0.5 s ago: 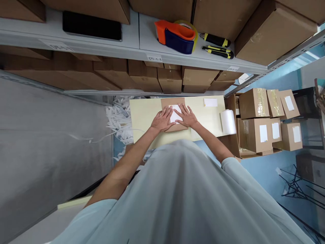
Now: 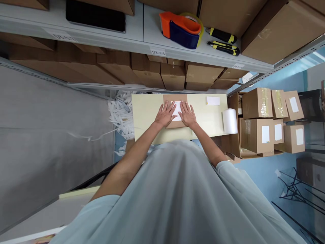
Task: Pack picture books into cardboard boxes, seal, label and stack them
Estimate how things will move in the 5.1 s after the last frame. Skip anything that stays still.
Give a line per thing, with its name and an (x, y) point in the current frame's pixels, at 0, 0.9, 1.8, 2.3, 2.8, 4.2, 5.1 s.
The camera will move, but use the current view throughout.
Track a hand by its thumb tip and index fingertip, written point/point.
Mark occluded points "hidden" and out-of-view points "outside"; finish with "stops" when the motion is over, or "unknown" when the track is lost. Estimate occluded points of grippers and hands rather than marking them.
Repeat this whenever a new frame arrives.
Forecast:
flat cardboard box with white label: (175, 111) (175, 113) (175, 116) (201, 131) (252, 173) (273, 152) (273, 147)
right hand: (179, 112)/(181, 103) (180, 111)/(177, 104) (186, 125)/(186, 120) (213, 154)/(212, 141) (261, 213)/(258, 194) (280, 168)/(272, 161) unknown

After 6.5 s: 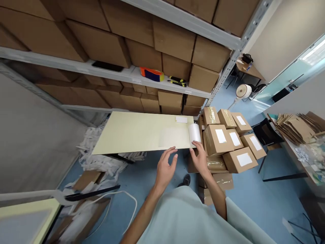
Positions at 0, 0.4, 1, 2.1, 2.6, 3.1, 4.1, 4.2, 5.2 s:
small cardboard box with yellow tape: (211, 117) (211, 117) (211, 117) (210, 114) (209, 114) (221, 108) (210, 115) stops
left hand: (176, 154)/(178, 151) (153, 158)/(156, 153) (203, 124)/(202, 120) (208, 121)/(206, 119) (206, 122)/(203, 119) (223, 120)/(222, 112) unknown
right hand: (192, 148)/(190, 142) (171, 153)/(171, 147) (216, 123)/(215, 120) (214, 120)/(216, 119) (206, 120)/(214, 115) (222, 113)/(229, 109) (206, 119)/(214, 116) (206, 120)/(214, 117) (208, 118)/(213, 113)

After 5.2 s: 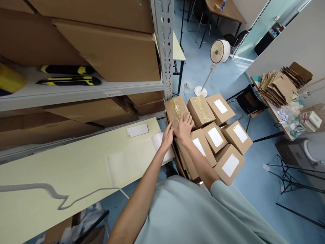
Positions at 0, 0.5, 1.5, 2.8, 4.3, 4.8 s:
small cardboard box with yellow tape: (177, 112) (174, 118) (179, 115) hidden hidden (181, 121)
right hand: (174, 124)/(181, 114) (176, 127)/(184, 120) (184, 127)/(189, 118) unknown

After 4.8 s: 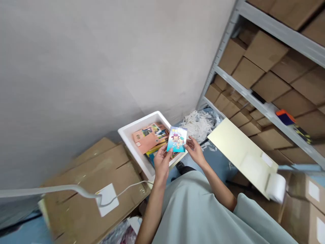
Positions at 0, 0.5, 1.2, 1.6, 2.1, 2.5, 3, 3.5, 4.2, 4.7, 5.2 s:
small blue picture book: (177, 140) (236, 152) (278, 140) (279, 133) (268, 124) (261, 122) (265, 123) (273, 129) (276, 132) (275, 128) (275, 129)
left hand: (172, 148)/(169, 144) (224, 156)/(218, 151) (266, 142)/(257, 139) (273, 136)/(264, 133) (260, 126)/(255, 128) (252, 125)/(250, 126) (258, 126)/(253, 127) (265, 128)/(258, 129) (266, 132)/(257, 132) (264, 131)/(256, 130) (263, 131)/(258, 128)
right hand: (184, 145)/(186, 136) (234, 161)/(232, 152) (271, 147)/(268, 143) (265, 140)/(264, 136) (254, 131)/(254, 130) (251, 131)/(252, 127) (250, 130)/(253, 129) (266, 136)/(265, 136) (270, 138)/(266, 140) (270, 136)/(268, 135) (269, 136)/(264, 136)

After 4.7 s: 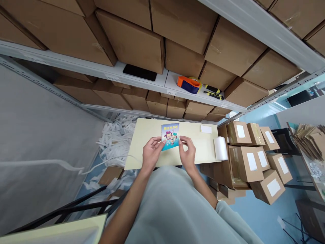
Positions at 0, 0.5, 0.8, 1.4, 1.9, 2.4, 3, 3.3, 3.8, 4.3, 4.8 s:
left hand: (168, 140)/(163, 138) (165, 142)/(162, 135) (167, 144)/(164, 142) (174, 148)/(174, 142) (165, 143)/(163, 142) (161, 137)/(161, 136) (164, 139)/(164, 136) (165, 140)/(164, 143) (170, 143)/(172, 143) (162, 137)/(160, 137) (159, 137)/(160, 136)
right hand: (179, 141)/(178, 138) (178, 141)/(175, 140) (177, 142)/(174, 141) (170, 144)/(171, 140) (174, 141)/(172, 143) (174, 140)/(172, 136) (175, 140)/(173, 141) (173, 139)/(171, 140) (166, 140)/(164, 138) (174, 137)/(173, 139) (177, 137)/(175, 139)

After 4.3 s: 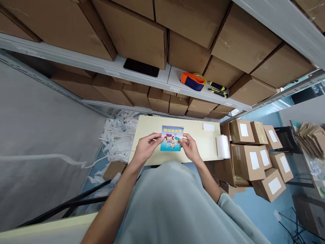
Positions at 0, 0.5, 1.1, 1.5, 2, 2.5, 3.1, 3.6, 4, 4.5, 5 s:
small blue picture book: (172, 139) (173, 137) (174, 136) (172, 135) (153, 133) (149, 126) stops
white roll of bubble wrap: (223, 146) (223, 146) (223, 146) (223, 146) (223, 146) (223, 146) (223, 146) (223, 142) (215, 141) (203, 142) (204, 143)
left hand: (166, 138)/(165, 136) (164, 138)/(165, 136) (166, 136)/(165, 136) (160, 133)/(163, 135) (142, 137)/(143, 133) unknown
right hand: (179, 138)/(178, 139) (183, 138)/(180, 139) (183, 135)/(182, 138) (180, 135)/(177, 136) (154, 134)/(158, 130) (151, 130)/(152, 128) (210, 149)/(210, 146) (218, 148)/(226, 141) (213, 149)/(220, 140) (200, 147)/(208, 137) (205, 147)/(212, 141)

